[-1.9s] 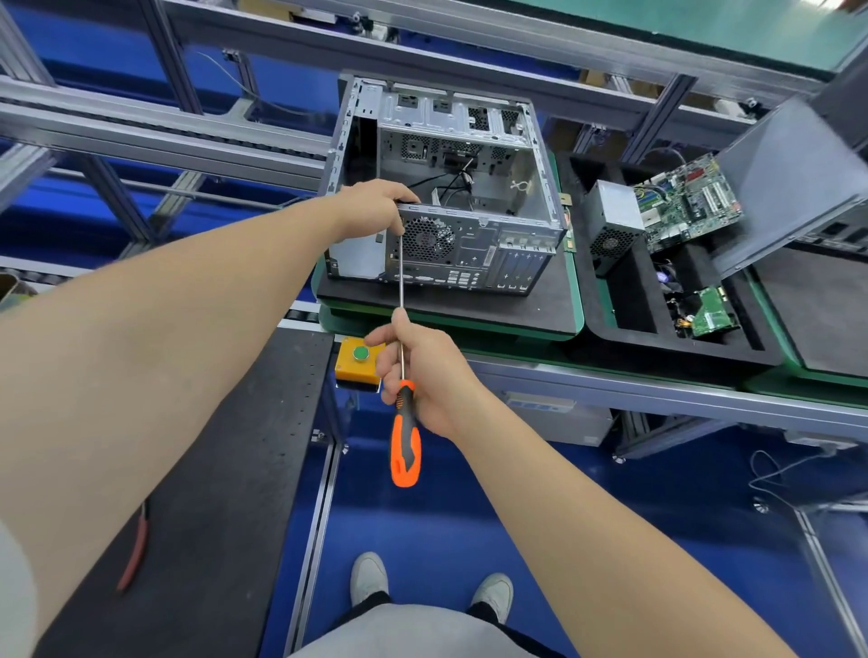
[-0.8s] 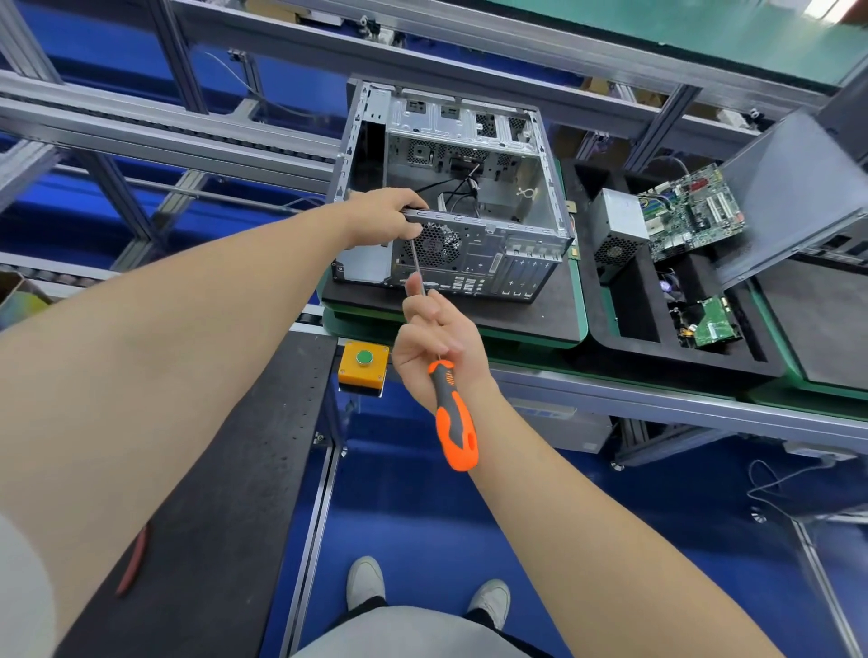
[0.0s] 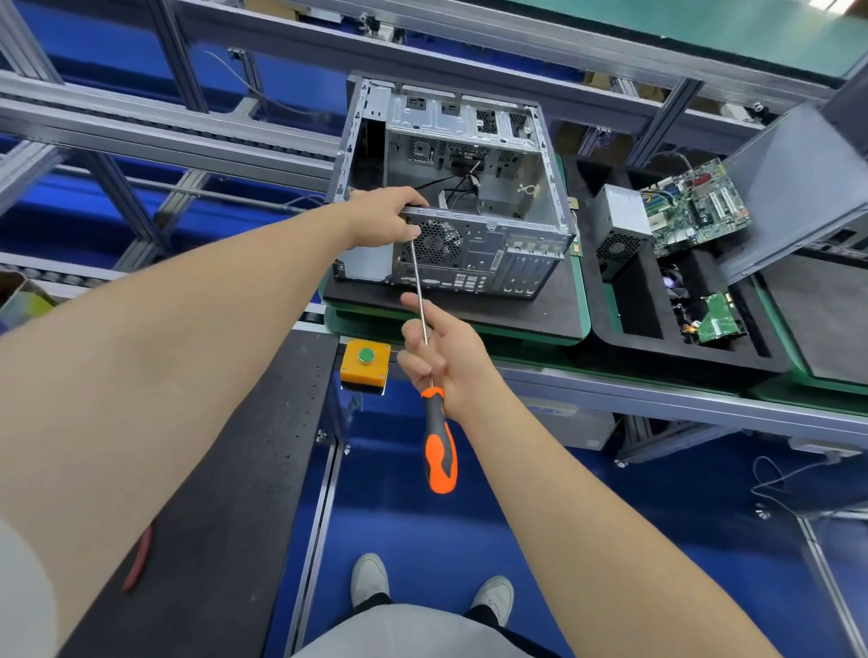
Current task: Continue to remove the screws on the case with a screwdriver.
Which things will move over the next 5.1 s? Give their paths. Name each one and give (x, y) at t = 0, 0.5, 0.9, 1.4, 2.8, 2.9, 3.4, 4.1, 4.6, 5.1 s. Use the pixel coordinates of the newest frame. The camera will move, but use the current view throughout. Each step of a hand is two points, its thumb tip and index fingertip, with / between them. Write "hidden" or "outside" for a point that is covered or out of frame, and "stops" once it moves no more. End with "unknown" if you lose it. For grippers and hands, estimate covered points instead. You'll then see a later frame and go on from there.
orange and black screwdriver: (434, 402) (432, 400) (437, 403) (400, 406) (417, 415) (415, 415) (420, 407) (417, 415) (422, 418) (431, 429)
left hand: (417, 228)/(423, 205) (413, 230)/(423, 207) (426, 233)/(422, 203) (418, 234)/(421, 202) (405, 236)/(421, 204) (404, 236)/(422, 202) (398, 226)/(424, 202) (391, 231)/(405, 242) (411, 224)/(421, 228) (414, 228)/(423, 227)
right hand: (418, 308)/(396, 306) (426, 300)/(408, 310) (421, 305)/(403, 308) (400, 305)/(389, 302) (404, 319)/(391, 321) (405, 317)/(395, 318) (410, 306)/(390, 299) (409, 314)/(391, 309) (412, 318)/(394, 311) (421, 332)/(405, 328)

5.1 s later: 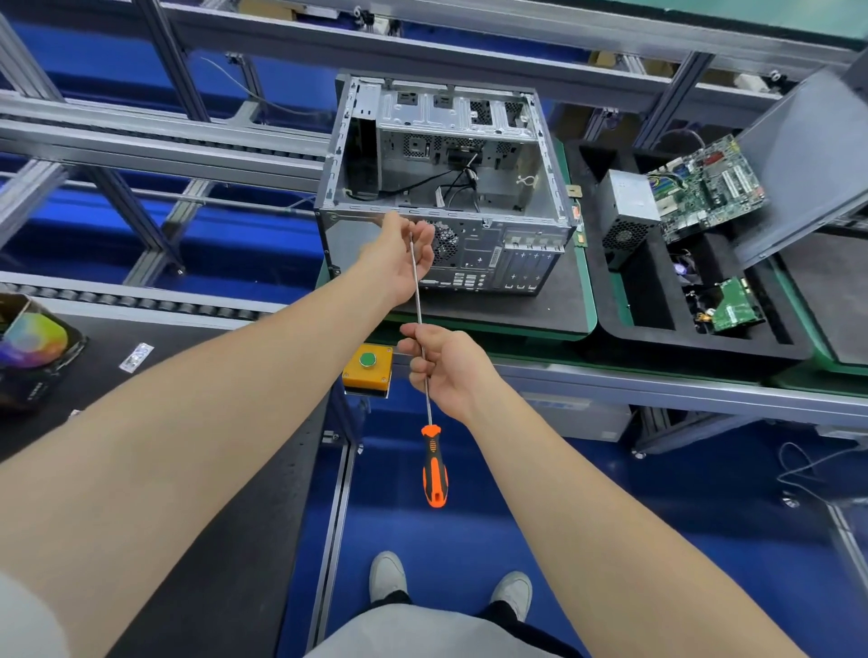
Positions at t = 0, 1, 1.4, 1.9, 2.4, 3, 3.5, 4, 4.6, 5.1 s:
orange and black screwdriver: (431, 436) (576, 379) (662, 370) (664, 367) (607, 301) (440, 375) (459, 440) (484, 442) stops
left hand: (407, 229)/(415, 228) (597, 270)/(615, 282) (631, 279)/(632, 277) (637, 266)/(629, 289) (619, 164)/(632, 167) (389, 194)/(400, 174) (414, 279)/(418, 277) (447, 292)/(454, 282) (457, 288)/(464, 278) (452, 286)/(463, 284)
right hand: (417, 336)/(401, 333) (603, 280)/(583, 285) (660, 286)/(648, 283) (664, 300)/(650, 292) (622, 210)/(607, 235) (420, 293)/(428, 335) (435, 366)/(444, 407) (467, 369)/(471, 406) stops

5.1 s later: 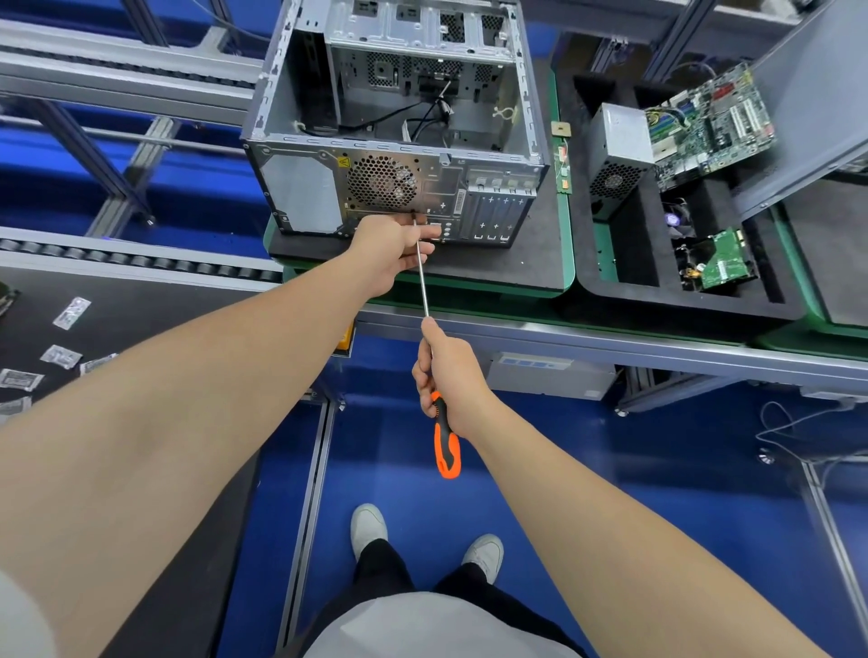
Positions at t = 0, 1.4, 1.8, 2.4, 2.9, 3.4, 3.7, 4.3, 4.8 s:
orange and black screwdriver: (441, 406) (436, 401) (434, 401) (422, 399) (450, 416) (446, 399) (446, 391) (438, 396) (426, 432)
left hand: (412, 235)/(425, 233) (416, 237)/(427, 229) (412, 231)/(425, 225) (408, 190)/(413, 132) (400, 213)/(403, 148) (407, 212)/(411, 137) stops
right hand: (428, 324)/(421, 365) (425, 318)/(413, 327) (418, 333)/(406, 362) (416, 336)/(386, 357) (433, 339)/(410, 343) (426, 342)/(404, 337) (430, 328)/(405, 332) (420, 329)/(397, 332) (417, 341)/(408, 341)

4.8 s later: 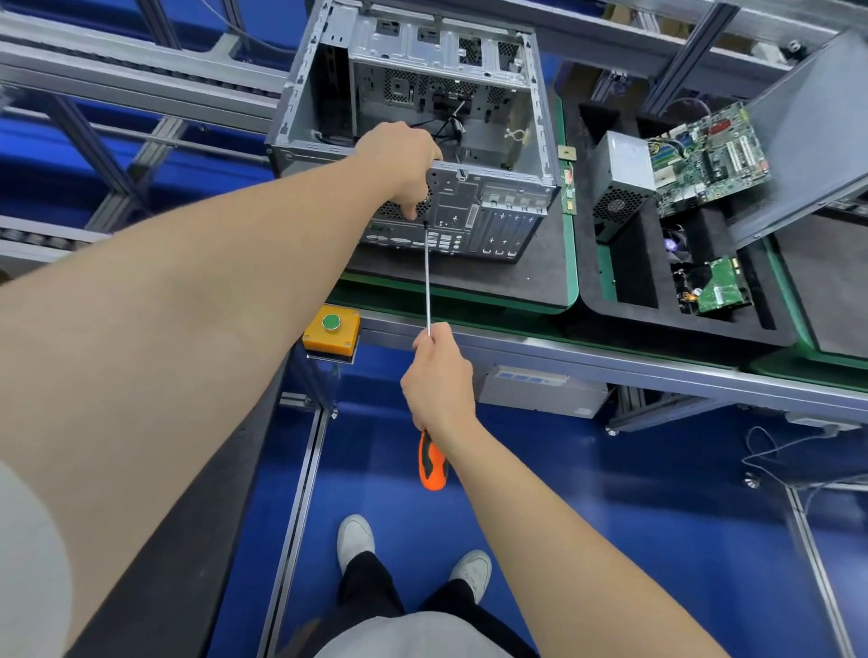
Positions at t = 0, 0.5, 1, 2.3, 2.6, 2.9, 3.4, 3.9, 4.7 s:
orange and black screwdriver: (431, 441) (449, 423) (444, 326) (472, 395) (459, 416) (455, 328) (415, 406) (441, 412) (432, 417)
right hand: (426, 350)/(417, 349) (429, 334)/(403, 311) (453, 356)/(444, 345) (447, 330)/(435, 330) (447, 336)/(428, 342) (462, 343)/(455, 357) (419, 338)/(406, 331) (436, 339)/(418, 344) (424, 353)/(404, 359)

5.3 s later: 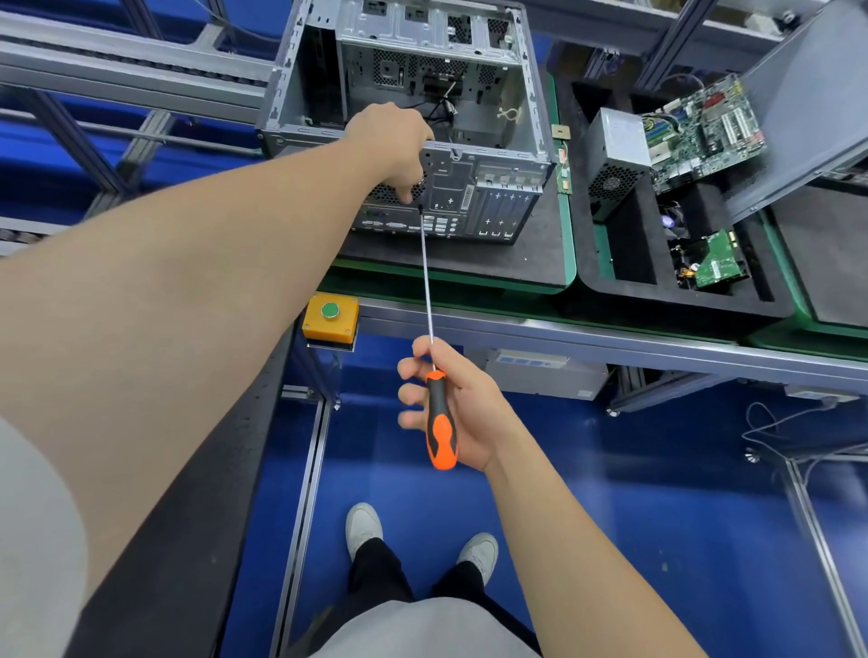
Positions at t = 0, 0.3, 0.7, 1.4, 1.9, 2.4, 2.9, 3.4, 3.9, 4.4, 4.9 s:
orange and black screwdriver: (437, 385) (438, 387) (441, 395) (438, 359) (425, 398) (435, 410) (435, 397) (437, 400) (443, 409) (506, 300) (601, 269)
left hand: (423, 203)/(421, 134) (421, 206)/(416, 142) (421, 206)/(415, 144) (418, 204)/(419, 133) (416, 198)/(418, 129) (413, 168)/(419, 128) (416, 214)/(433, 221) (419, 213)/(436, 216) (425, 228)/(438, 233) (496, 248)/(495, 251) (588, 248)/(589, 250)
right hand: (422, 347)/(408, 357) (428, 350)/(402, 352) (440, 373)/(410, 392) (436, 371)/(428, 400) (414, 377)/(399, 384) (401, 375)/(410, 386) (425, 383)/(407, 388) (431, 382)/(415, 387) (442, 384)/(427, 389) (514, 279)/(500, 278) (606, 246)/(592, 246)

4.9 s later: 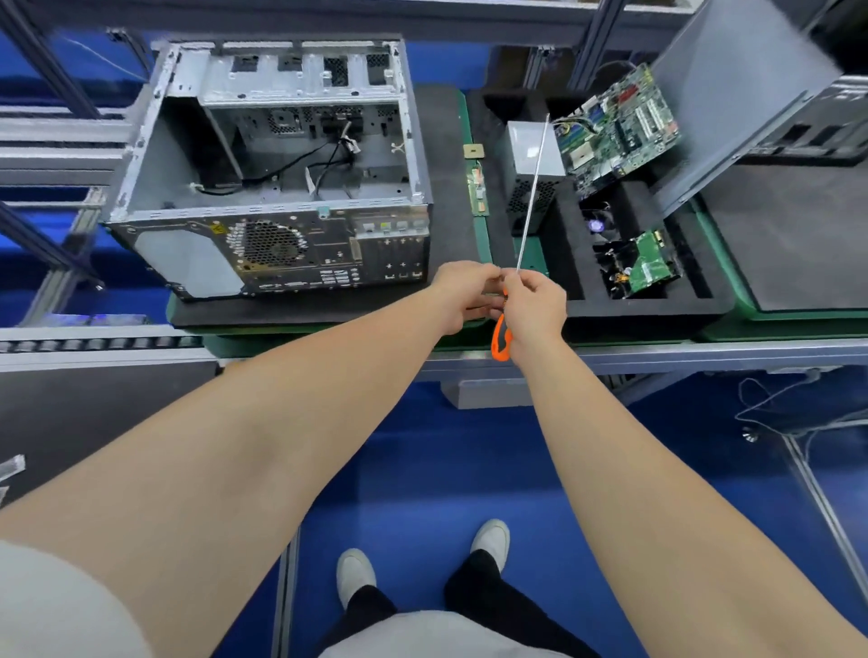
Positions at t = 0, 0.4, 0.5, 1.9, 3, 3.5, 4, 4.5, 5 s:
orange and black screwdriver: (513, 298) (573, 269) (576, 269) (307, 466) (295, 470) (270, 488) (249, 477) (240, 480) (243, 481)
left hand: (496, 278)/(500, 278) (542, 274)/(540, 269) (543, 270)/(541, 267) (226, 288)/(245, 274) (250, 294)/(247, 278) (249, 289)/(257, 287) (245, 296)/(260, 290) (244, 293)/(262, 288) (246, 291)/(255, 284)
right hand: (514, 274)/(500, 275) (569, 268)/(565, 271) (572, 267)/(567, 270) (269, 375)/(264, 441) (272, 383)/(253, 439) (257, 385)/(226, 435) (235, 407)/(200, 433) (214, 463)/(214, 456) (230, 482)/(210, 452)

